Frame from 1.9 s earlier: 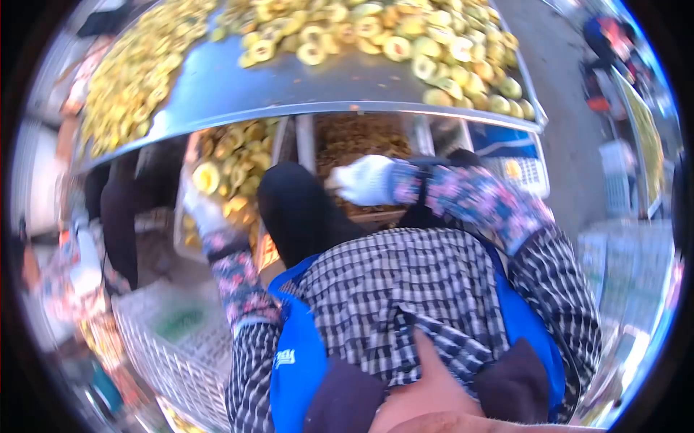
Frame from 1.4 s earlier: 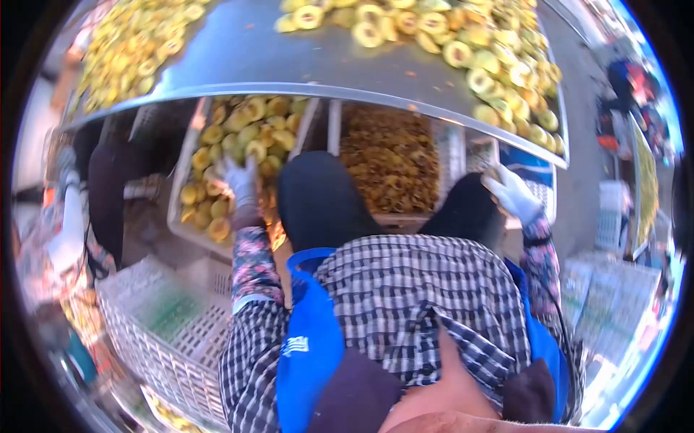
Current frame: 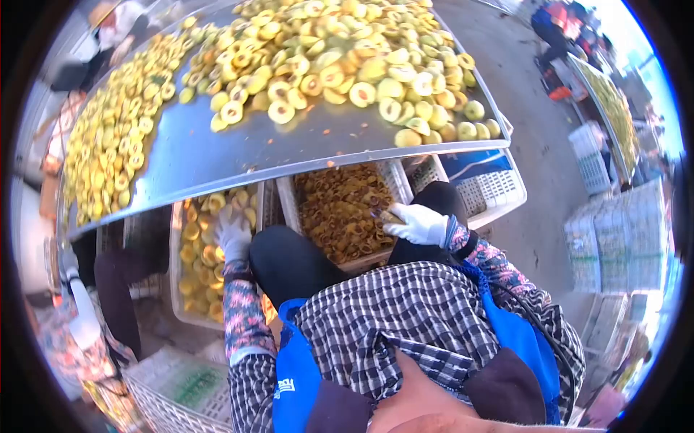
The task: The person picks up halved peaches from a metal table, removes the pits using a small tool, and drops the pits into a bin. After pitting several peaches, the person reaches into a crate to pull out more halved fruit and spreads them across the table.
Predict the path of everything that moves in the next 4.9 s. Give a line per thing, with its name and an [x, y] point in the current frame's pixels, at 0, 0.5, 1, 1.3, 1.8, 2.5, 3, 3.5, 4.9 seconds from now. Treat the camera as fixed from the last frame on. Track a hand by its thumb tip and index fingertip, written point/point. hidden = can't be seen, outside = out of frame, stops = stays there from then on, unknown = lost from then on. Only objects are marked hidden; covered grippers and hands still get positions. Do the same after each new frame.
wooden-handled pitting tool: [387, 215] [414, 120] [407, 158] [394, 167] [382, 189] [368, 199] [364, 192] [365, 196] [359, 230]
yellow peach half: hidden hidden [375, 180] [371, 166] [357, 180] [359, 186] [360, 179] [356, 181] hidden
left hand: [244, 223]/[236, 217] [287, 158]/[288, 151] [363, 154]/[381, 152] [341, 161]/[352, 144] [331, 159]/[350, 156] [335, 167]/[350, 167] [336, 174]/[345, 159] [334, 157]/[353, 165] [374, 119]/[383, 105]
right hand: [388, 227]/[395, 216] [416, 132]/[426, 119] [401, 174]/[400, 156] [381, 183]/[379, 167] [381, 205]/[391, 188] [366, 215]/[373, 197] [366, 205]/[371, 193] [366, 212]/[372, 194] [365, 254]/[357, 232]

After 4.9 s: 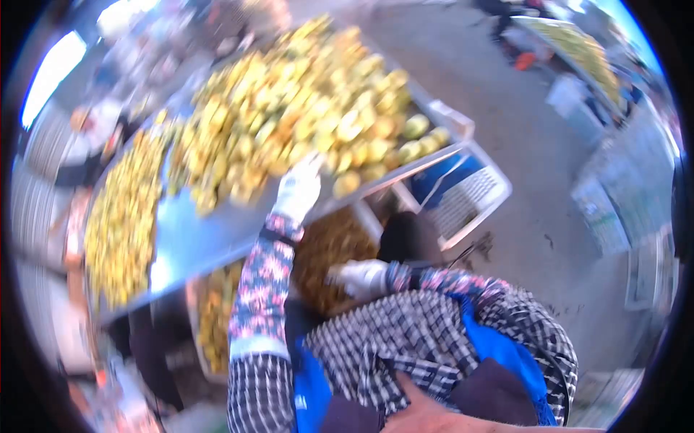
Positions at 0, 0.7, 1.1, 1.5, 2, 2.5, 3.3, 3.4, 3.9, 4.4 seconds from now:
wooden-handled pitting tool: [335, 277] [343, 238] [315, 222] [320, 236] [330, 244] [334, 259] [347, 274] [349, 269] [323, 225] [310, 230]
yellow peach half: hidden [275, 197] [297, 218] [307, 220] [313, 228] [255, 267] hidden hidden hidden hidden
yellow peach half: hidden hidden hidden hidden hidden hidden hidden [337, 167] [285, 211] [294, 223]
left hand: [311, 178]/[316, 162] [268, 191]/[277, 183] [263, 205]/[289, 197] [281, 205]/[302, 206] [290, 206]/[311, 211] [241, 255]/[248, 251] [343, 163]/[352, 146] [335, 167]/[338, 154] [263, 202]/[279, 192] [267, 210]/[285, 205]
right hand: [345, 297]/[334, 279] [347, 256]/[339, 246] [319, 236]/[325, 220] [323, 248]/[327, 235] [327, 237]/[329, 258] [339, 271]/[347, 264] [355, 283]/[357, 273] [356, 281]/[358, 272] [328, 240]/[329, 221] [316, 242]/[318, 225]

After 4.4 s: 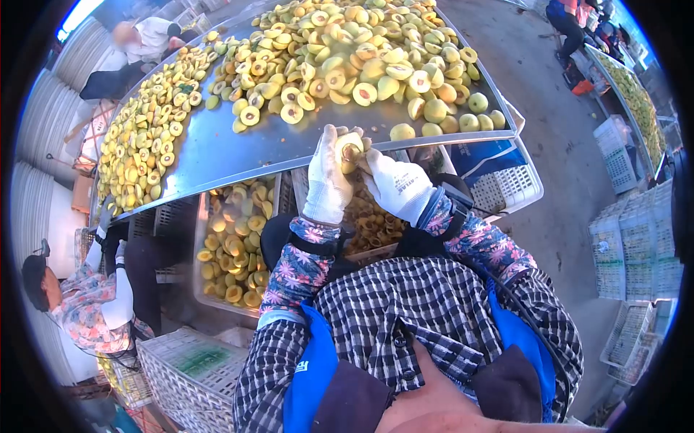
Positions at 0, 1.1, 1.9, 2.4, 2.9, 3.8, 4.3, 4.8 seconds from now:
wooden-handled pitting tool: [362, 162] [367, 171] [368, 188] [383, 189] [506, 135] [349, 154] [348, 168] [350, 180]
yellow peach half: [348, 150] [350, 162] [357, 165] hidden hidden hidden hidden hidden
yellow peach half: hidden hidden hidden hidden [291, 114] [324, 148] [330, 159] [332, 164]
left hand: [325, 129]/[343, 131] [322, 131]/[343, 139] [331, 142]/[352, 148] [240, 200]/[230, 195] [293, 109]/[283, 98] [298, 137]/[318, 130] [312, 144]/[324, 136] [311, 142]/[327, 145]
right hand: [365, 176]/[372, 160] [370, 191]/[376, 173] [369, 186]/[364, 204] [383, 200]/[384, 197] [540, 116]/[506, 93] [348, 173]/[355, 154] [350, 181]/[355, 158] [347, 191]/[350, 165]

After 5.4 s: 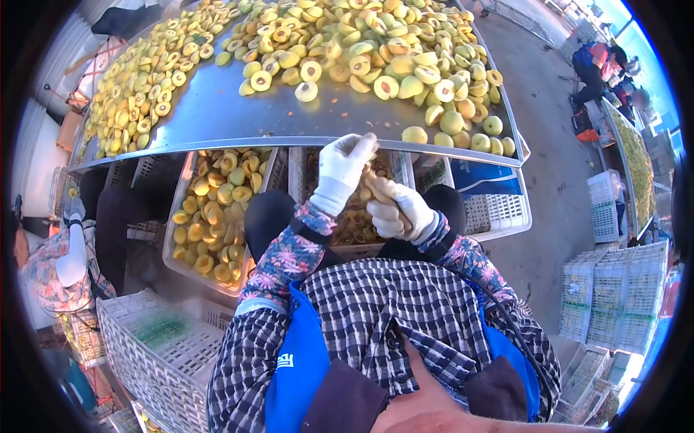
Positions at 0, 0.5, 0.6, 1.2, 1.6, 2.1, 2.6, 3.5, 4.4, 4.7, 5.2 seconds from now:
wooden-handled pitting tool: [380, 192] [374, 213] [373, 212] [380, 209] [388, 162] [360, 165] [367, 165] [366, 186] [367, 220] [360, 220] [376, 203]
yellow peach half: [386, 87] [386, 87] [386, 87] [378, 100] [343, 135] [347, 155] [352, 152] [360, 162] hidden hidden hidden
left hand: [363, 133]/[366, 145] [245, 133]/[229, 123] [291, 107]/[281, 92] [381, 95]/[373, 88] [332, 114]/[343, 107] [333, 135]/[353, 139] [330, 129]/[352, 122] [352, 135]/[364, 147] [261, 137]/[251, 125] [365, 85]/[350, 76] [346, 88]/[345, 83]
right hand: [384, 178]/[370, 198] [374, 224]/[375, 207] [374, 224]/[378, 213] [383, 221]/[382, 208] [387, 178]/[389, 156] [365, 181]/[373, 164] [368, 188]/[368, 169] [365, 184]/[361, 194] [370, 231]/[366, 213] [366, 224]/[357, 214] [374, 218]/[373, 196]

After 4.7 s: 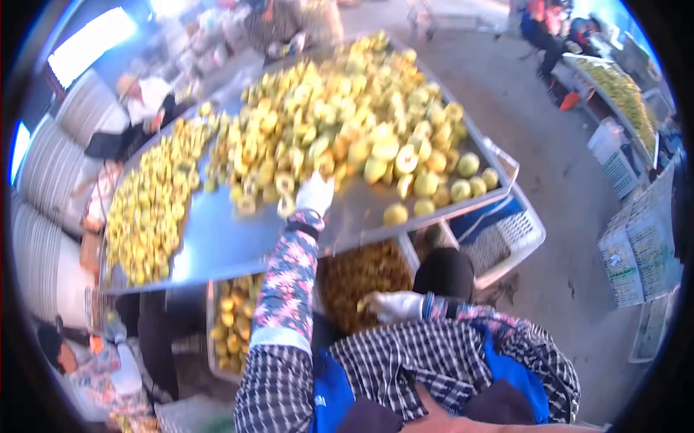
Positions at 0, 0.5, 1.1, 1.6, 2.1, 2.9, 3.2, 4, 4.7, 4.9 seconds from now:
wooden-handled pitting tool: [370, 304] [374, 290] [360, 265] [361, 265] [352, 274] [378, 293] [382, 302] [384, 298] [390, 296] [380, 275]
yellow peach half: hidden [310, 203] [334, 248] [325, 256] [338, 263] [329, 272] [277, 294] hidden hidden hidden
yellow peach half: hidden hidden [335, 192] [335, 192] [335, 192] [335, 192] [335, 192] [335, 192] [340, 188] [319, 188]
left hand: [332, 183]/[317, 178] [312, 199]/[312, 192] [305, 239]/[322, 228] [301, 253]/[315, 233] [314, 242]/[332, 245] [313, 254]/[323, 252] [254, 283]/[270, 273] [270, 285]/[264, 275] [344, 190]/[328, 185] [320, 185]/[318, 182]
right hand: [375, 307]/[366, 299] [377, 304]/[370, 284] [364, 281]/[363, 254] [362, 280]/[365, 261] [356, 289]/[357, 270] [385, 302]/[385, 298] [385, 313]/[386, 299] [390, 305]/[394, 295] [394, 306]/[398, 294] [386, 291]/[389, 287]

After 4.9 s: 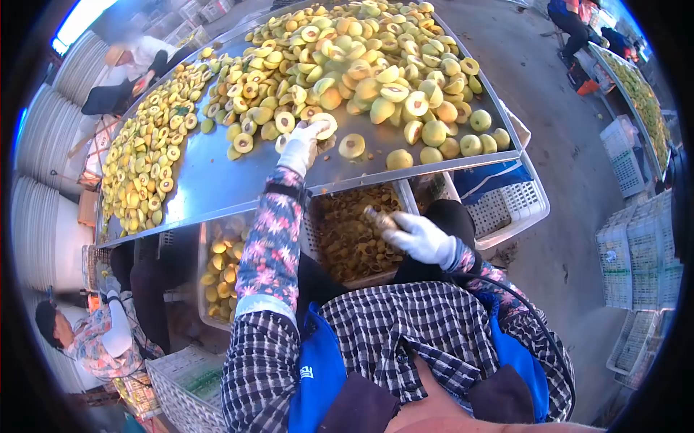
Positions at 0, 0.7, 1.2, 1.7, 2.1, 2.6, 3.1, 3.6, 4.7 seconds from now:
wooden-handled pitting tool: [381, 220] [486, 399] [492, 422] [353, 203] [347, 211] [340, 210] [357, 216] [345, 245] [372, 245]
yellow peach half: [322, 126] [314, 191] [321, 197] [320, 200] [326, 202] [320, 203] [341, 205] [328, 217] hidden
left hand: [324, 122]/[322, 120] [282, 180]/[319, 171] [292, 185]/[325, 176] [300, 199]/[311, 172] [300, 191]/[318, 180] [294, 198]/[313, 182] [324, 191]/[339, 182] [304, 192]/[325, 195] [339, 143]/[334, 129]
right hand: [385, 238]/[389, 234] [537, 397]/[509, 365] [562, 400]/[535, 376] [356, 225]/[361, 200] [348, 228]/[356, 209] [339, 224]/[349, 207] [357, 234]/[356, 219] [338, 232]/[337, 250] [374, 259]/[379, 247]

